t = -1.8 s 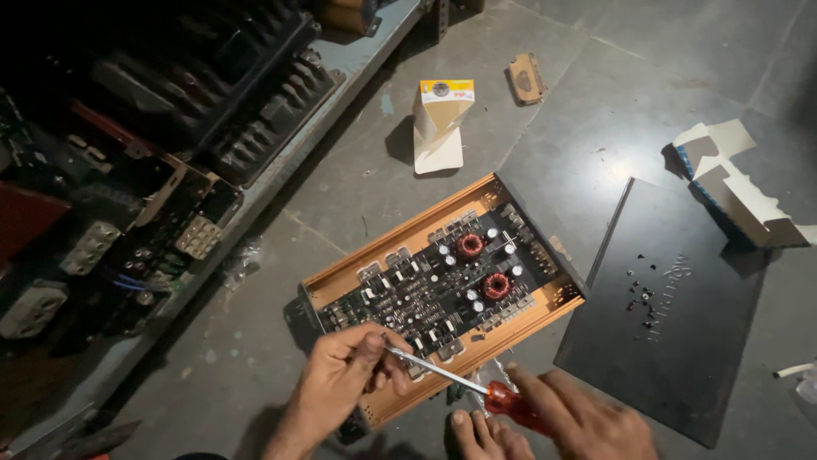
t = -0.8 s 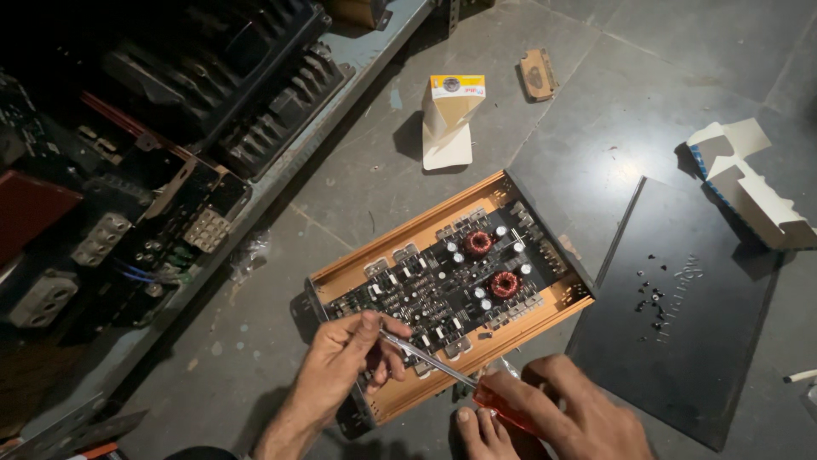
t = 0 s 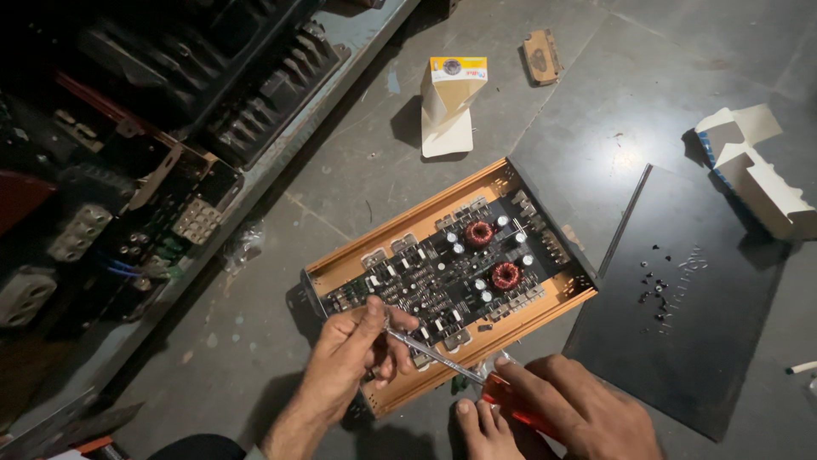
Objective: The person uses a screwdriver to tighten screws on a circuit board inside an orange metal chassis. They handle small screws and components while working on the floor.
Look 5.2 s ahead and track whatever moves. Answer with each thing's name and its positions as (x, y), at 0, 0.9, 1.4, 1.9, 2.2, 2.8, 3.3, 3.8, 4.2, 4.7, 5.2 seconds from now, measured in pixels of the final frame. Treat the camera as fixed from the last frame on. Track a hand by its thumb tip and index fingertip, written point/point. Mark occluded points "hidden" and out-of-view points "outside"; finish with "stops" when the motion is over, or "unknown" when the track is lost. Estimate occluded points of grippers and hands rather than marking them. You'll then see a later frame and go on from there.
red-handled screwdriver: (488, 383) (551, 403) outside hidden hidden hidden outside outside outside outside outside
small metal clamp plate: (386, 322) (450, 373) (469, 405) (472, 417) (472, 418) (480, 431) (476, 432) (471, 433) (468, 433) (472, 432) (458, 413)
left hand: (373, 303)/(410, 329) (427, 366)/(471, 367) (457, 398)/(471, 401) (461, 403)/(481, 409) (462, 407)/(480, 411) (481, 434)/(484, 428) (479, 435)/(492, 432) (474, 425)/(490, 429) (456, 410)/(476, 415) (458, 419)/(475, 421) (459, 420)/(476, 406)
right hand: (515, 418)/(505, 359) (494, 428)/(501, 389) (459, 434)/(471, 398) (467, 432)/(473, 425) (468, 436)/(470, 418) outside/(481, 432) (458, 448)/(472, 441) outside/(484, 446) (465, 437)/(492, 431) outside/(465, 441) outside/(473, 428)

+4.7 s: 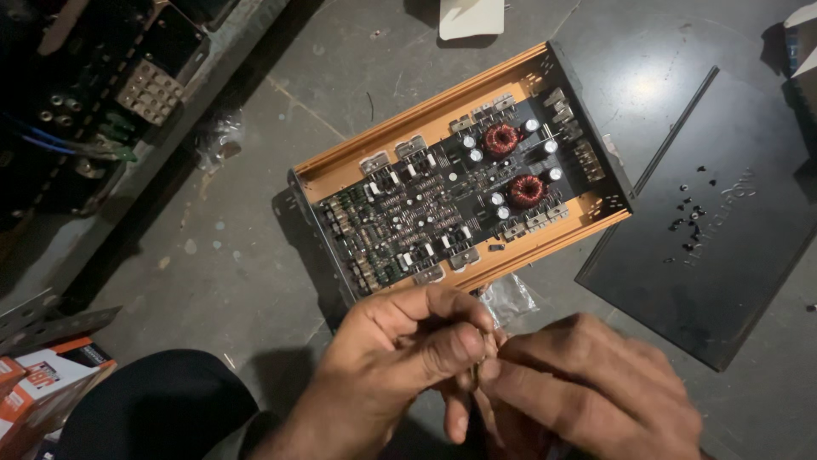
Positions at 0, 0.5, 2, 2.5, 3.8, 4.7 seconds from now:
red-handled screwdriver: (557, 447) (546, 413) (684, 264) (509, 301) (519, 300) (499, 293)
small metal clamp plate: (486, 348) (469, 326) hidden (396, 238) (373, 229) (382, 230)
left hand: (470, 332)/(488, 336) (470, 334)/(489, 320) (368, 224)/(386, 208) (384, 228)/(397, 224) (363, 229)/(382, 227) (372, 225)/(388, 230)
right hand: (463, 384)/(481, 358) (476, 391)/(489, 344) (472, 343)/(467, 304) (529, 333)/(520, 288) (591, 338)/(563, 292) (532, 332)/(530, 281)

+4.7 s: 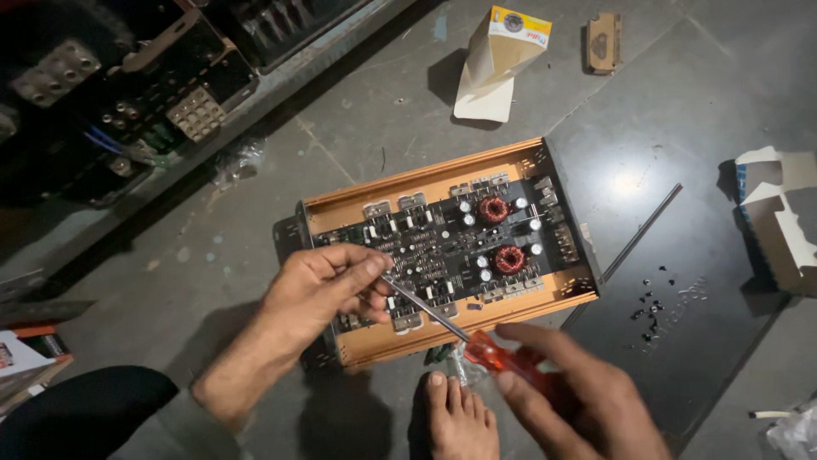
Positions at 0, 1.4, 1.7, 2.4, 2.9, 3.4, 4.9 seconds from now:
red-handled screwdriver: (477, 346) (706, 217) (719, 224) (678, 215) (673, 216) (585, 240) (503, 300)
small metal clamp plate: (382, 271) hidden hidden hidden hidden hidden (392, 234)
left hand: (374, 265)/(386, 272) (491, 375)/(496, 381) (472, 379)/(495, 355) (486, 392)/(475, 387) (495, 382)/(491, 383) (393, 245)/(398, 255) (378, 244)/(385, 229)
right hand: (504, 387)/(506, 340) (705, 252)/(679, 229) (705, 239)/(678, 220) (681, 244)/(650, 225) (662, 251)/(650, 231) (628, 284)/(634, 259) (549, 346)/(542, 325)

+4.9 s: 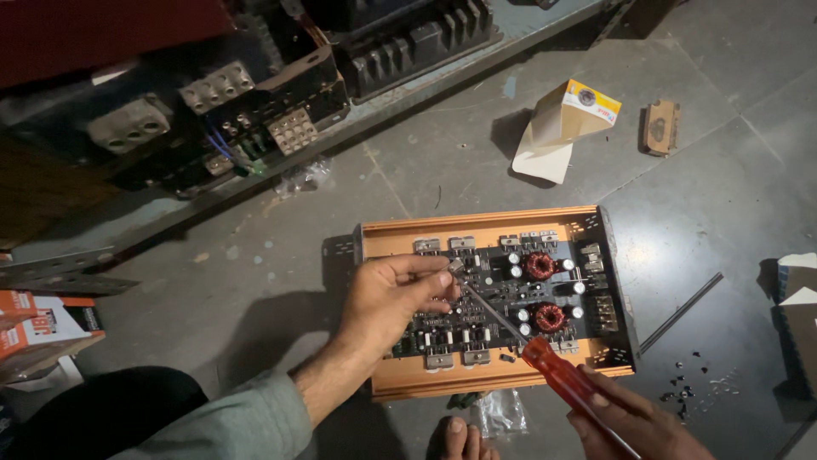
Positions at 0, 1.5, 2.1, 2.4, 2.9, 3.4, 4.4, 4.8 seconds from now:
red-handled screwdriver: (541, 354) (671, 430) (687, 456) outside outside outside outside outside
small metal clamp plate: (456, 271) (589, 436) (603, 451) (589, 455) (578, 456) (558, 414) (575, 428) (584, 456)
left hand: (443, 279)/(449, 264) (544, 429)/(569, 414) outside/(582, 424) (557, 458)/(574, 425) (551, 459)/(573, 427) (530, 414)/(543, 395) (558, 442)/(556, 406) outside/(558, 426)
right hand: (586, 411)/(580, 387) (609, 435)/(595, 411) (612, 450)/(611, 438) (600, 453)/(598, 441) (586, 457)/(583, 447) (578, 433)/(580, 428) (572, 455)/(584, 406) outside/(584, 414)

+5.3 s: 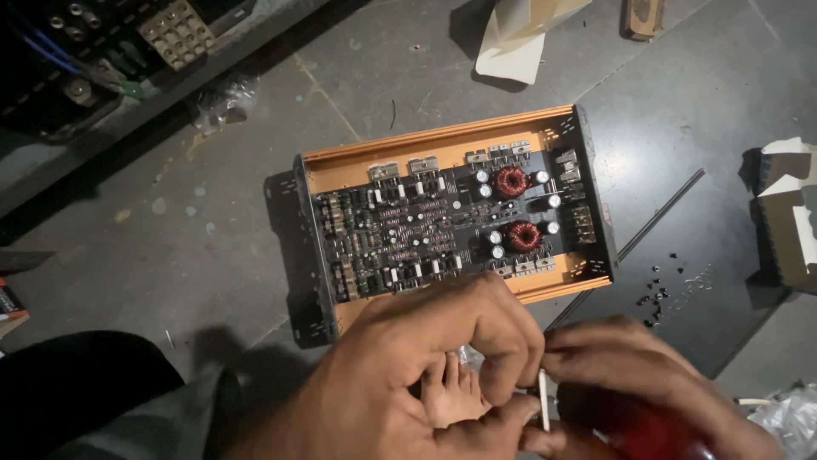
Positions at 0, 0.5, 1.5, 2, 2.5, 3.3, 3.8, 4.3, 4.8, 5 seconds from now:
red-handled screwdriver: (645, 432) (640, 435) (622, 425) (628, 418) (634, 409) (625, 414) (652, 411) (656, 414) (650, 436) (650, 441)
small metal clamp plate: (544, 400) (540, 406) (525, 401) (532, 396) (539, 386) (525, 381) (527, 364) (548, 382) (558, 391) (557, 391)
left hand: (533, 414)/(503, 386) (512, 423)/(512, 371) (492, 417)/(481, 411) (491, 391)/(467, 391) (506, 420)/(512, 370) (502, 392)/(488, 369) (503, 358)/(513, 339) (519, 374)/(535, 366) (520, 413)/(538, 380) (526, 421)/(533, 388)
right hand: (545, 422)/(556, 360) (548, 436)/(543, 366) (527, 413)/(548, 359) (528, 407)/(542, 347) (532, 404)/(543, 344) (530, 412)/(527, 340) (541, 361)/(553, 342) (551, 376)/(566, 365) (553, 388)/(583, 376) (546, 395)/(565, 376)

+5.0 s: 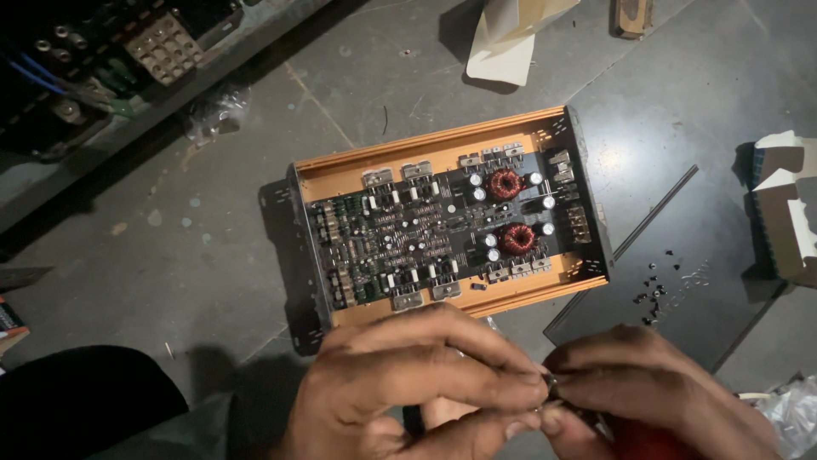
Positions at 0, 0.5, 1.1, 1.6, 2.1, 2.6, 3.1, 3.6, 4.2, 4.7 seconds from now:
red-handled screwdriver: (645, 440) (667, 398) (689, 358) (703, 363) (680, 359) (664, 346) (688, 350) (557, 429) (570, 409) (541, 400)
small metal clamp plate: (550, 394) (547, 394) (535, 414) (529, 412) (499, 414) (488, 395) (509, 377) (494, 349) (483, 349) (484, 363)
left hand: (517, 426)/(523, 393) (518, 418)/(540, 363) (499, 434)/(533, 411) (504, 423)/(513, 407) (489, 393)/(506, 390) (473, 373)/(502, 343) (453, 346)/(493, 344) (474, 373)/(485, 365) (467, 365)/(478, 363) (467, 370)/(470, 367)
right hand: (540, 396)/(559, 376) (540, 409)/(565, 382) (562, 437)/(562, 417) (550, 431)/(554, 399) (532, 419)/(526, 388) (528, 416)/(526, 392) (538, 410)/(545, 388) (523, 391)/(515, 355) (513, 391)/(510, 349) (505, 381)/(508, 359)

